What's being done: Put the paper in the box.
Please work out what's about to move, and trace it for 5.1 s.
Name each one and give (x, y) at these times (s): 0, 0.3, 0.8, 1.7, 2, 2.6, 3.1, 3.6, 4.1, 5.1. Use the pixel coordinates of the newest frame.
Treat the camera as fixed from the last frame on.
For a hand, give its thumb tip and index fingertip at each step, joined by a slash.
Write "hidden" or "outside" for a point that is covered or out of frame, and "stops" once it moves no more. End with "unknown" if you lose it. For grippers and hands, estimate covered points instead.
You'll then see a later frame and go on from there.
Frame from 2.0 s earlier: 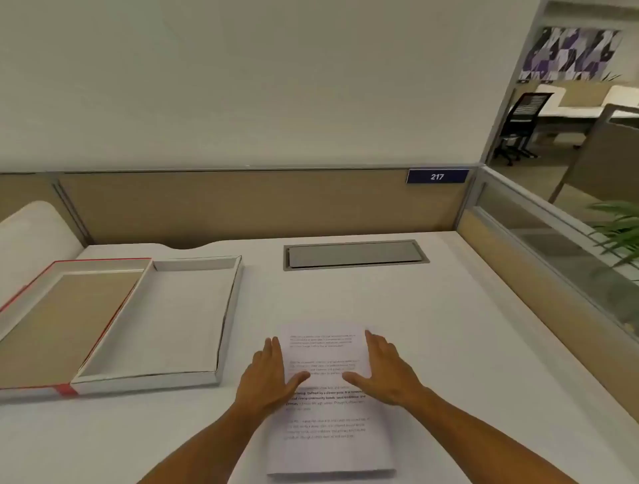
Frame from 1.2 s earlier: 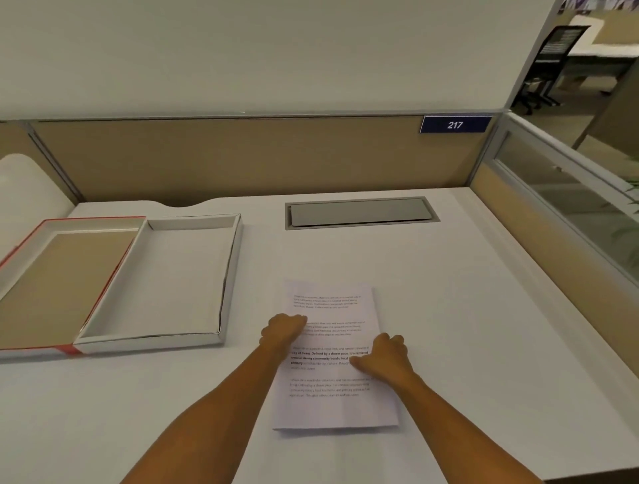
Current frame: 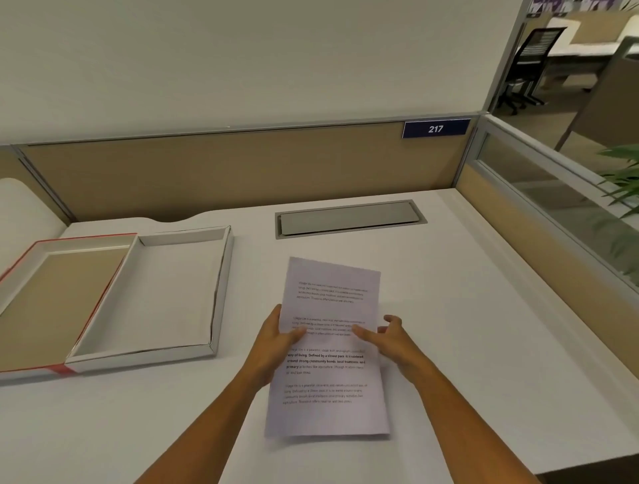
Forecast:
stack of printed paper: (329, 343) (331, 335) (325, 326) (323, 330) (328, 330) (312, 312) (229, 299) (157, 272) (161, 284) (159, 283)
left hand: (307, 326)/(300, 308) (298, 325)/(291, 299) (294, 326)/(268, 298) (288, 342)/(282, 323) (288, 337)/(281, 322) (276, 334)/(271, 317) (195, 308)/(198, 306) (128, 283)/(135, 281) (134, 297)/(140, 296) (132, 291)/(120, 297)
right hand: (350, 327)/(380, 317) (360, 317)/(360, 308) (355, 312)/(352, 303) (353, 331)/(350, 316) (352, 331)/(353, 321) (344, 317)/(347, 314) (261, 293)/(256, 298) (189, 266)/(186, 270) (188, 279)/(189, 283) (181, 291)/(212, 280)

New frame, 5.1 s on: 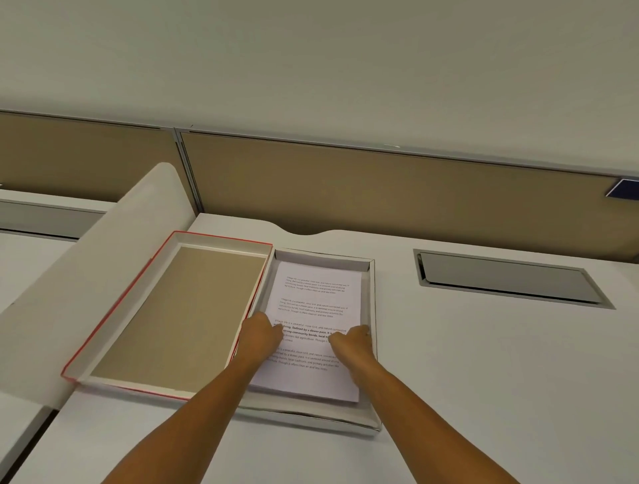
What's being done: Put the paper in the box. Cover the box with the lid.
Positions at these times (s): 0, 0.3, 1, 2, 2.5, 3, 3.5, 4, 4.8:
orange-edged box lid: (180, 312) (180, 312) (180, 312) (180, 312) (180, 312) (182, 317) (186, 294) (273, 307) (311, 323)
left hand: (278, 324)/(271, 332) (279, 324)/(271, 328) (299, 391)/(278, 315) (291, 389)/(277, 316) (186, 375)/(111, 390) (173, 390)/(139, 388) (201, 393)/(154, 375) (261, 417)/(247, 387) (248, 359)/(234, 348)
right hand: (334, 340)/(361, 328) (332, 338)/(357, 329) (319, 300)/(336, 272) (311, 275)/(324, 263) (279, 300)/(286, 278) (255, 331)/(261, 305) (254, 330)/(258, 309) (329, 301)/(316, 304) (369, 365)/(364, 376)

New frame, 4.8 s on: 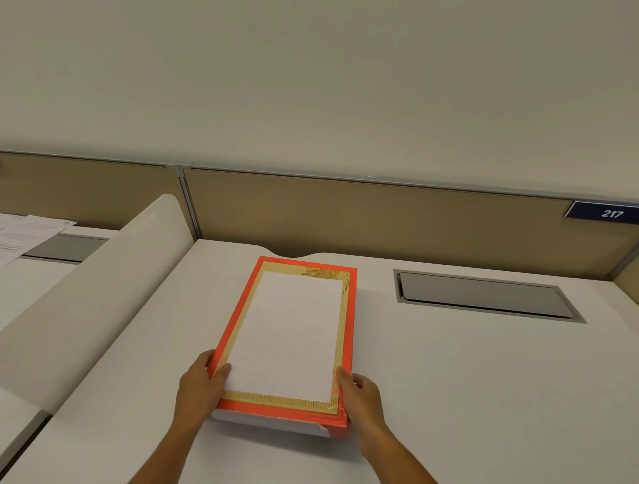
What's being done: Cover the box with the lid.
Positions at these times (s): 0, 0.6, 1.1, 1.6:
left hand: (228, 364)/(216, 355) (265, 340)/(249, 314) (276, 334)/(267, 312) (276, 336)/(267, 310)
right hand: (338, 369)/(335, 381) (320, 349)/(340, 319) (306, 343)/(330, 317) (306, 345)/(330, 318)

